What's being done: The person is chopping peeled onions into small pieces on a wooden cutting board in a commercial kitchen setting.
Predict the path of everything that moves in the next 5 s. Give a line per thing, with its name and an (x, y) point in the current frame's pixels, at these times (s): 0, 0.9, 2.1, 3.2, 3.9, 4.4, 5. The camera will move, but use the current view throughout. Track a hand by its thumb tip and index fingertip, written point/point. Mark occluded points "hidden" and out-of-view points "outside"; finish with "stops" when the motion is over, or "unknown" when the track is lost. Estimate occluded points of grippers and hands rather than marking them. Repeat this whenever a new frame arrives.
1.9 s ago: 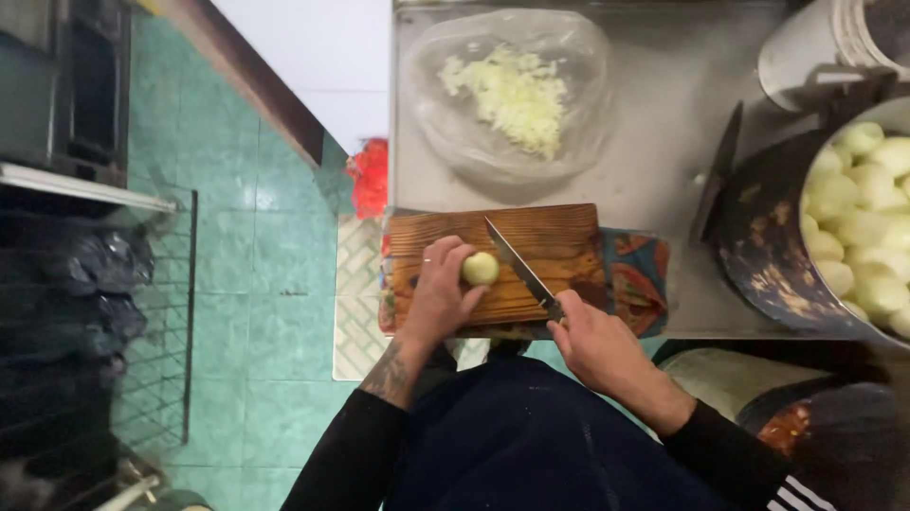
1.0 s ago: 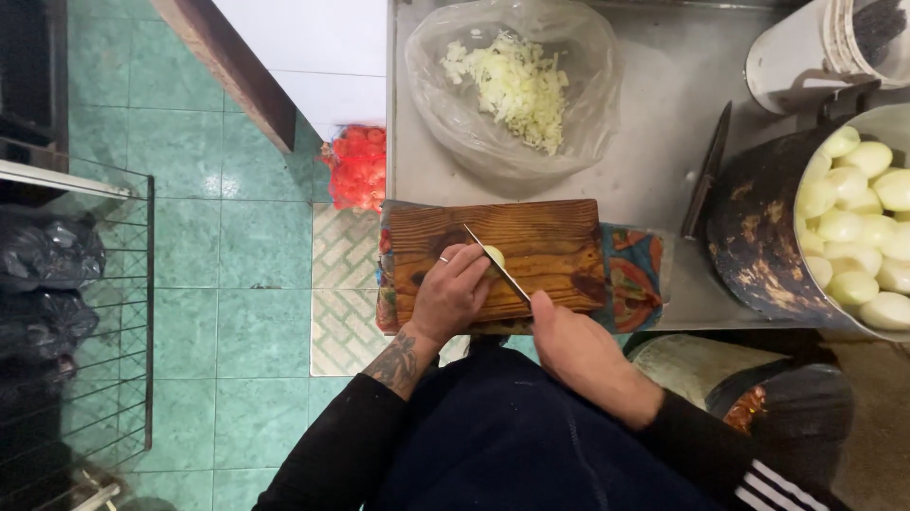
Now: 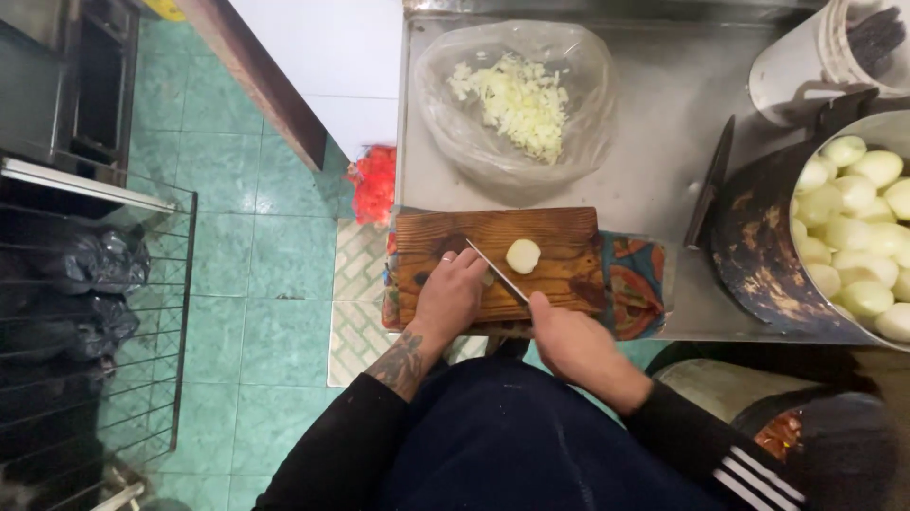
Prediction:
knife with cream handle: (509, 284) (504, 293) (506, 304) (532, 283) (525, 306) (577, 283) (564, 290)
left hand: (478, 280)/(483, 273) (473, 284)/(475, 280) (465, 288)/(472, 283) (468, 286)/(486, 269) (478, 300)/(493, 285) (475, 278)/(468, 276) (474, 282)/(466, 280)
right hand: (537, 326)/(544, 314) (532, 329)/(541, 324) (530, 350)/(544, 334) (556, 344)/(576, 325) (559, 339)/(560, 316) (610, 336)/(621, 306) (595, 342)/(603, 314)

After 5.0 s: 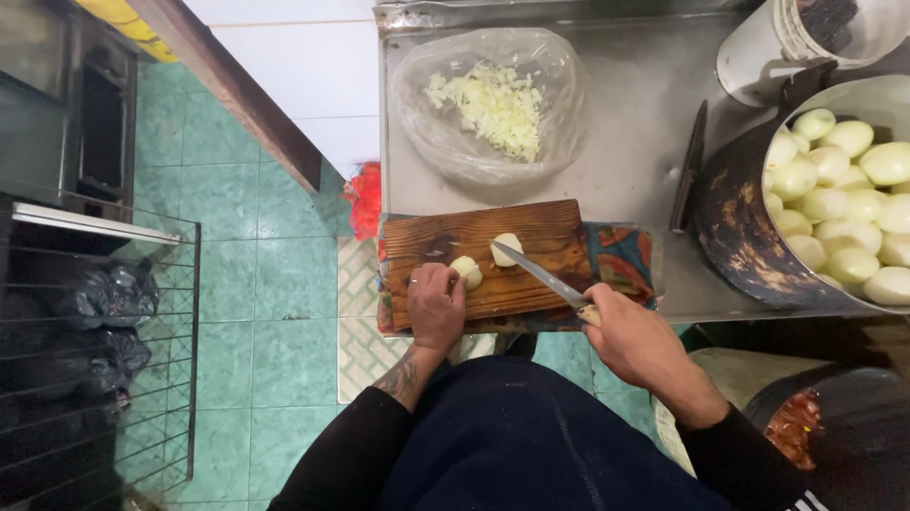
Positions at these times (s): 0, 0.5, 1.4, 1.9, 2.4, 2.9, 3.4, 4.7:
knife with cream handle: (550, 281) (500, 277) (473, 259) (467, 263) (464, 262) (475, 279) (476, 281) (461, 273)
right hand: (584, 329)/(591, 301) (528, 323)/(537, 305) (506, 305)/(511, 289) (494, 311)/(504, 295) (495, 306)/(503, 287) (499, 313)/(509, 299) (506, 319)/(515, 307) (500, 310)/(503, 297)

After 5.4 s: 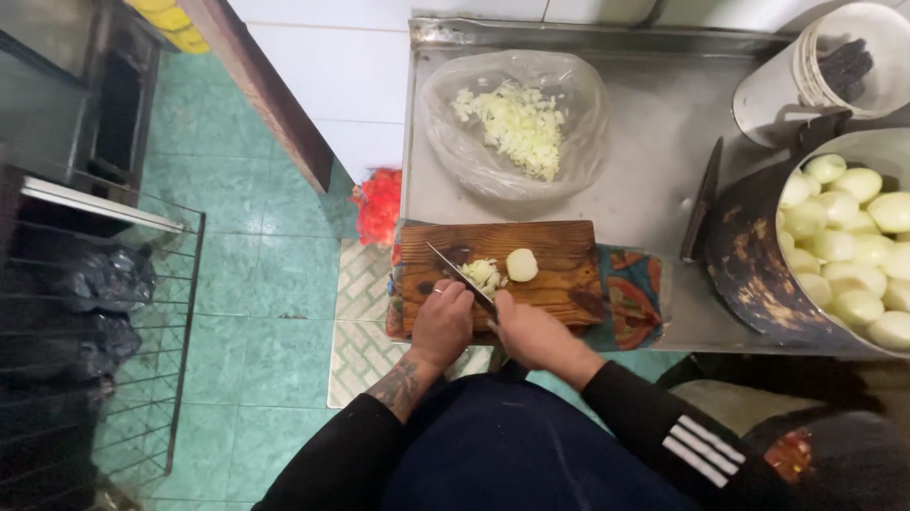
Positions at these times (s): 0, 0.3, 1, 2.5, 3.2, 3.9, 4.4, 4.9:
knife with cream handle: (471, 284) (444, 290) (510, 287) (647, 240) (644, 200) (625, 231) (606, 264) (577, 281)
pointed knife with dark handle: (702, 199) (702, 199) (702, 199) (702, 199) (702, 199) (585, 236) (521, 242) (541, 266)
peeled onion piece: (481, 275) (488, 273) (505, 269) stops
peeled onion half: (522, 264) (523, 267) (434, 273) hidden (460, 295) stops
left hand: (467, 303)/(469, 299) (517, 272)/(524, 251) (450, 278)/(437, 256) (518, 309)/(491, 248) (494, 322)/(461, 272) (535, 283)/(531, 267) (496, 337)/(483, 322) (509, 364)/(483, 348)
right hand: (496, 325)/(508, 311) (498, 345)/(506, 316) (536, 337)/(548, 306) (649, 298)/(667, 299) (660, 232)/(681, 230) (643, 167)/(635, 167) (565, 292)/(582, 292) (581, 284)/(593, 287)

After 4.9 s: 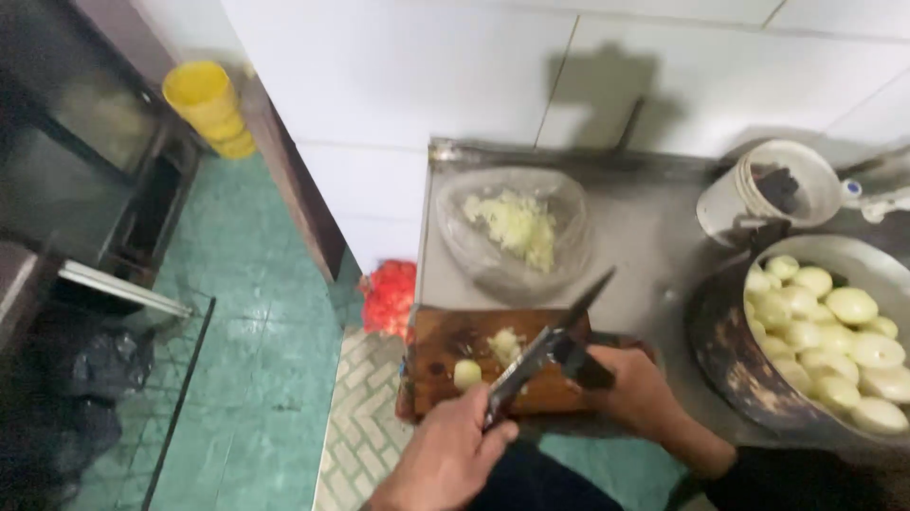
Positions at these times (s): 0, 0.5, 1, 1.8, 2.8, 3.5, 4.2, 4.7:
knife with cream handle: (576, 361) (593, 356) (703, 333) hidden (711, 359) (664, 350) (555, 386) (510, 382)
pointed knife with dark handle: (543, 349) (574, 341) (656, 330) (555, 279) (599, 318) (642, 343) stops
left hand: (517, 430)/(494, 414) (537, 446)/(519, 421) (544, 428)/(520, 405) (533, 393)/(513, 375) (587, 418)/(580, 387) (609, 404)/(602, 377) (476, 373)/(472, 357) (472, 375)/(482, 361)
right hand: (580, 362)/(591, 366) (617, 385)/(619, 378) (650, 372)/(658, 372) (661, 386)/(673, 380) (715, 408)/(729, 407) (642, 393)/(646, 394) (583, 426)/(594, 404) (533, 422)/(541, 414)

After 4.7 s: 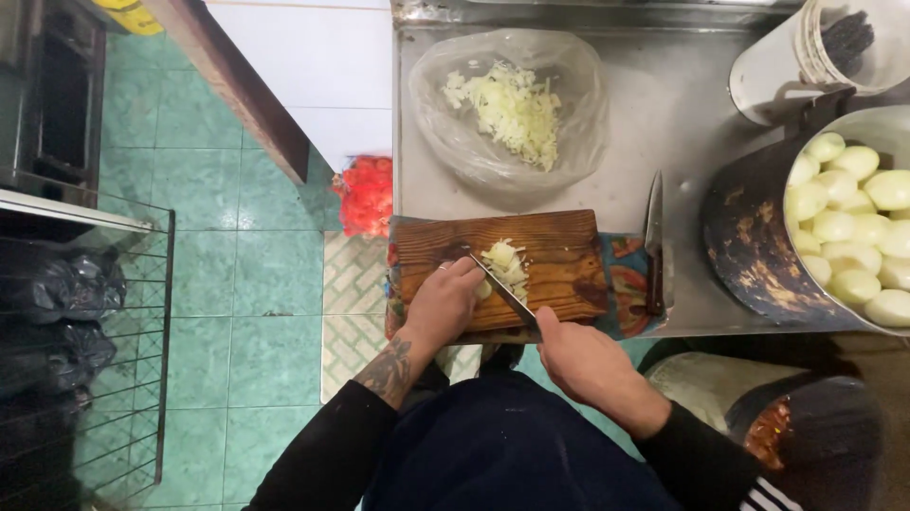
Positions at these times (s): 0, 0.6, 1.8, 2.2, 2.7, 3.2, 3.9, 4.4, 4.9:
knife with cream handle: (512, 298) (507, 306) (496, 302) (505, 312) (559, 309) (513, 287) (495, 272) (488, 269) (490, 277)
left hand: (470, 293)/(480, 279) (467, 296)/(474, 290) (463, 296)/(469, 288) (459, 300)/(463, 296) (478, 295)/(488, 285) (486, 295)/(485, 283) (482, 293)/(482, 284) stops
right hand: (539, 339)/(547, 329) (535, 344)/(545, 334) (531, 352)/(543, 338) (531, 356)/(543, 343) (577, 369)/(596, 350) (548, 336)/(558, 324) (530, 319)/(534, 310) (523, 322)/(528, 311) (522, 318)/(524, 304)

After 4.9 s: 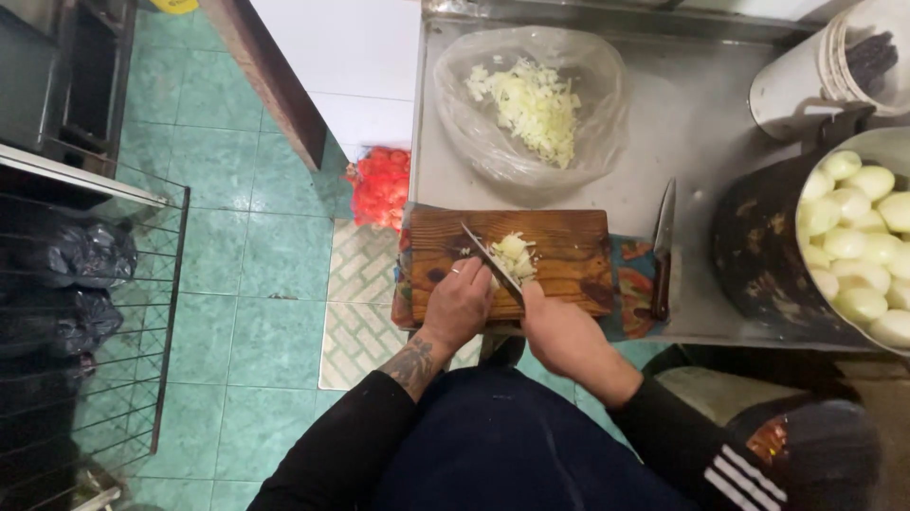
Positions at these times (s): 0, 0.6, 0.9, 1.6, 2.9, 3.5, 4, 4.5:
knife with cream handle: (499, 271) (489, 265) (485, 266) (476, 257) (484, 281) (594, 318) (612, 328) (615, 281)
left hand: (489, 289)/(487, 281) (484, 292)/(485, 281) (482, 292)/(484, 284) (474, 293)/(478, 281) (480, 305)/(483, 289) (502, 294)/(486, 239) (475, 199)/(474, 201) (468, 245)/(465, 228)
right hand: (527, 314)/(530, 301) (521, 312)/(525, 301) (521, 313)/(523, 304) (514, 301)/(514, 296) (519, 321)/(520, 309) (639, 362)/(643, 330) (652, 387)/(662, 361) (615, 334)/(631, 322)

